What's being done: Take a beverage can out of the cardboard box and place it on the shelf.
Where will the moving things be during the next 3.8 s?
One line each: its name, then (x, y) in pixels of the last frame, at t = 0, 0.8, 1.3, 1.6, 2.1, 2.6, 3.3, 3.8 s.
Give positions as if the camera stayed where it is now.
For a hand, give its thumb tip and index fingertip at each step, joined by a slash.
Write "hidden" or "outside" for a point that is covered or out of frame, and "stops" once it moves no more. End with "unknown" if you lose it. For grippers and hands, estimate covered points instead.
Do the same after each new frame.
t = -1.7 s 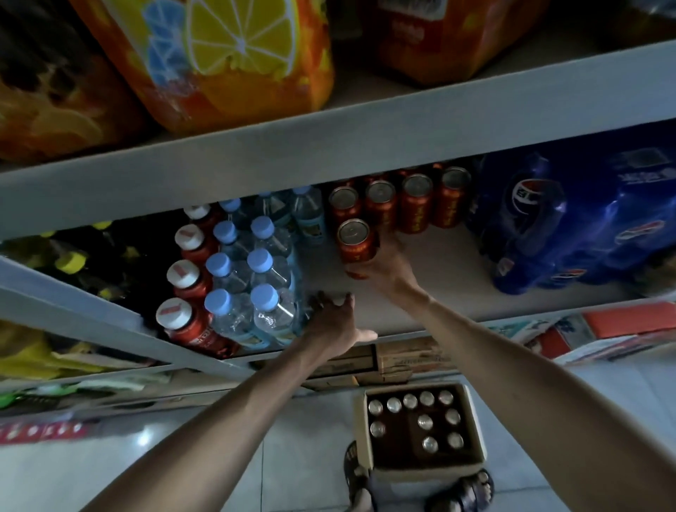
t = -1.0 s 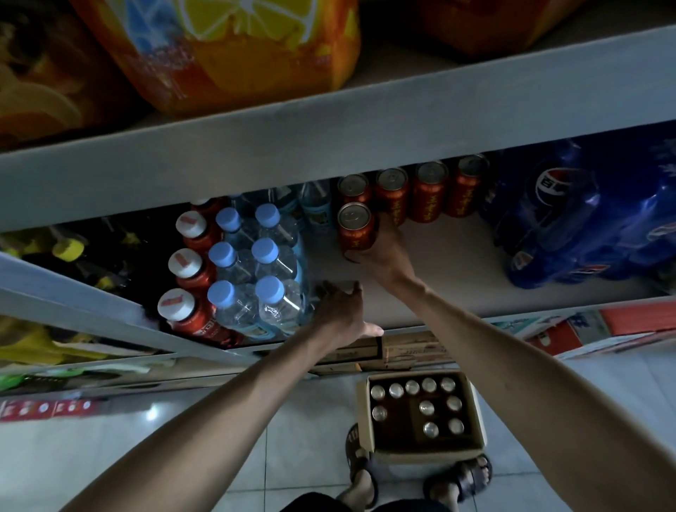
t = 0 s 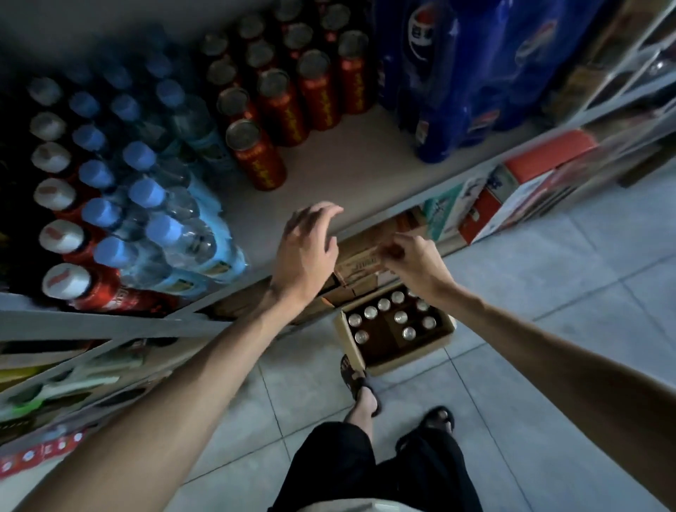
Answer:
red beverage can: (400, 318) (400, 318) (399, 314) (413, 311) (470, 308) (458, 266) (321, 155) (279, 128)
left hand: (332, 238)/(335, 209) (372, 332)/(361, 329) (367, 330)/(354, 327) (389, 324)/(375, 304) (467, 322)/(461, 312) (468, 298)/(438, 252) (329, 236)/(281, 202) (310, 238)/(270, 207)
right hand: (380, 256)/(374, 257) (404, 332)/(415, 319) (395, 318)/(405, 307) (410, 315)/(420, 309) (489, 304)/(472, 281) (458, 242)/(455, 232) (304, 170)/(322, 128) (272, 155)/(270, 112)

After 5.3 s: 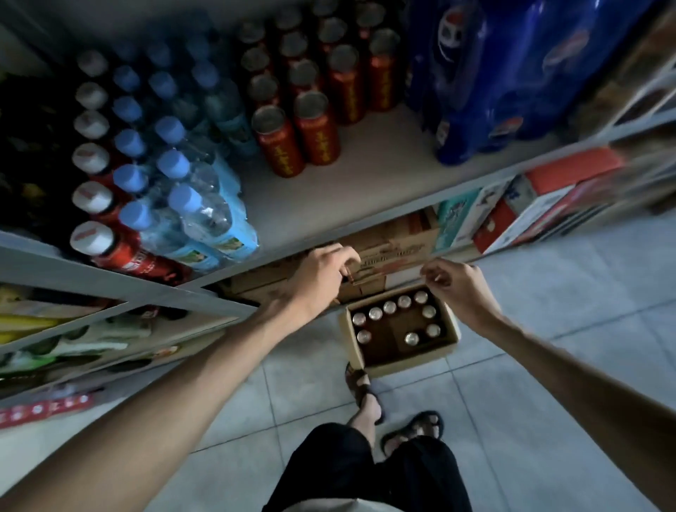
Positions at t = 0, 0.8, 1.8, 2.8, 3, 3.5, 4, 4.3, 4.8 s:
red beverage can: (375, 315) (375, 315) (384, 327) (510, 231) (465, 205) (367, 186) (364, 149) (366, 114) (354, 109)
left hand: (333, 276)/(358, 268) (365, 332)/(354, 312) (368, 329)/(361, 311) (525, 287)/(524, 236) (499, 245)/(486, 202) (380, 224)/(371, 183) (381, 191)/(354, 152) (343, 221)/(294, 178) (339, 224)/(290, 179)
right hand: (433, 288)/(424, 280) (405, 339)/(405, 331) (385, 331)/(389, 315) (541, 193)/(517, 190) (514, 148)/(480, 163) (356, 162)/(368, 159) (352, 167)/(364, 141) (362, 140)/(372, 92) (345, 138)/(355, 86)

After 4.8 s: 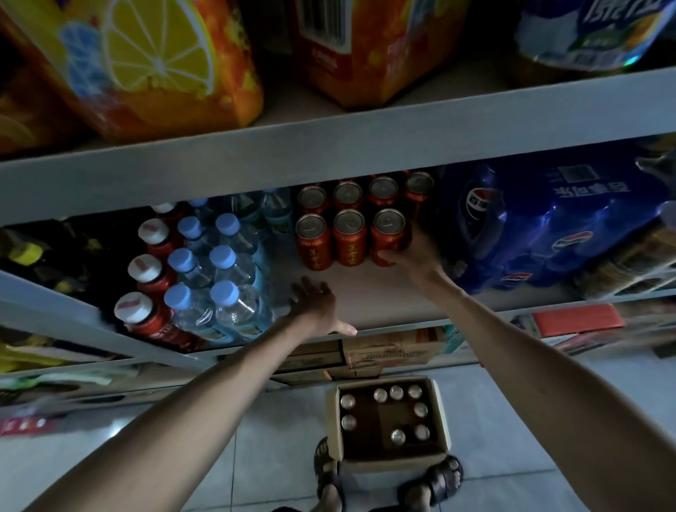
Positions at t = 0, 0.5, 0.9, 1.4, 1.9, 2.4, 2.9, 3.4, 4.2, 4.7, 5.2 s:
red beverage can: (349, 423) (349, 423) (349, 423) (349, 423) (349, 423) (349, 423) (349, 422) (401, 432) (453, 440) (431, 330) (427, 268)
left hand: (354, 333)/(318, 278) (354, 332)/(319, 278) (354, 333)/(323, 279) (406, 375)/(408, 354) (388, 435)/(386, 427) (354, 411)/(341, 386) (357, 411)/(344, 386) (379, 444)/(393, 414) (431, 473)/(444, 427) (427, 384)/(410, 326) (387, 327)/(372, 280)
right hand: (376, 259)/(393, 218) (372, 255)/(391, 223) (382, 271)/(400, 243) (431, 409)/(430, 392) (419, 476)/(423, 465) (358, 439)/(366, 419) (351, 425)/(356, 415) (397, 442)/(411, 430) (472, 469)/(478, 396) (424, 323)/(449, 307) (417, 277)/(442, 247)

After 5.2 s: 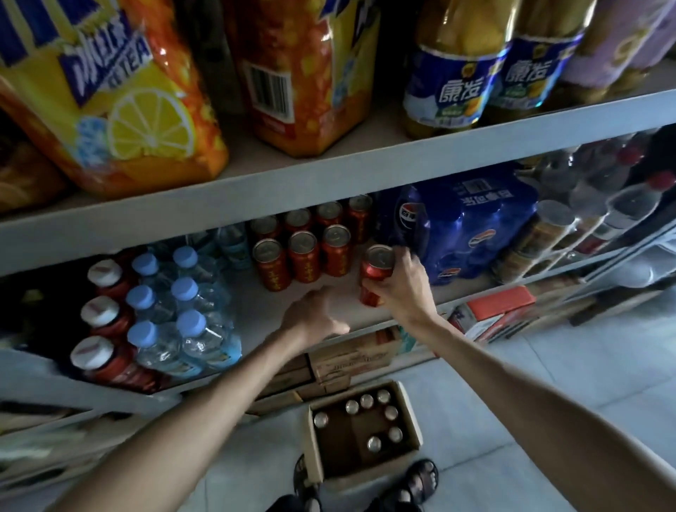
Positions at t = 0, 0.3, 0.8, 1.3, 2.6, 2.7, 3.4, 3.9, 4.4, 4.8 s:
red beverage can: (376, 274) (368, 258) (372, 257) (371, 241) stops
left hand: (349, 332)/(330, 292) (318, 343)/(294, 297) (321, 344)/(291, 313) (318, 345)/(295, 311) (320, 343)/(300, 307) (319, 344)/(302, 306) (382, 438)/(379, 430) (342, 441)/(333, 437) (333, 437)/(312, 427) (357, 441)/(353, 416)
right hand: (369, 283)/(386, 255) (367, 276)/(380, 238) (368, 277)/(386, 273) (364, 259)/(374, 262) (341, 270)/(354, 267) (342, 270)/(352, 270) (427, 440)/(424, 435) (376, 452)/(386, 437) (370, 449)/(372, 432) (369, 441)/(373, 428)

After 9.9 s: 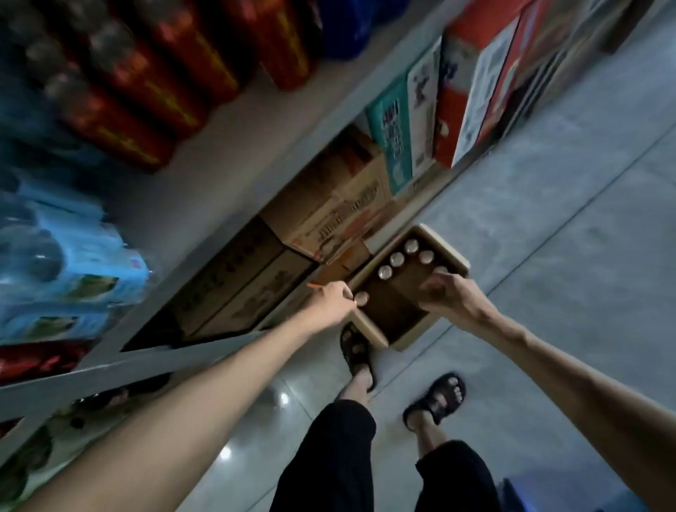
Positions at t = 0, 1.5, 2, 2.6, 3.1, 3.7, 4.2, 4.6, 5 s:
red beverage can: (361, 299) (394, 273) (363, 167) (89, 55) (106, 22) (182, 37) (222, 66) (218, 55) (212, 49)
left hand: (354, 305)/(351, 300) (389, 298)/(378, 262) (385, 235)/(357, 161) (201, 151)/(180, 54) (200, 106)/(166, 50) (233, 211)/(192, 151) (233, 211)/(201, 193) (233, 208)/(196, 194) (234, 203)/(191, 190)
right hand: (423, 307)/(421, 296) (396, 269)/(403, 257) (356, 135)/(397, 144) outside (96, 48)/(158, 1) (199, 92)/(205, 3) (247, 121)/(271, 88) (244, 112)/(271, 77) (228, 110)/(271, 81)

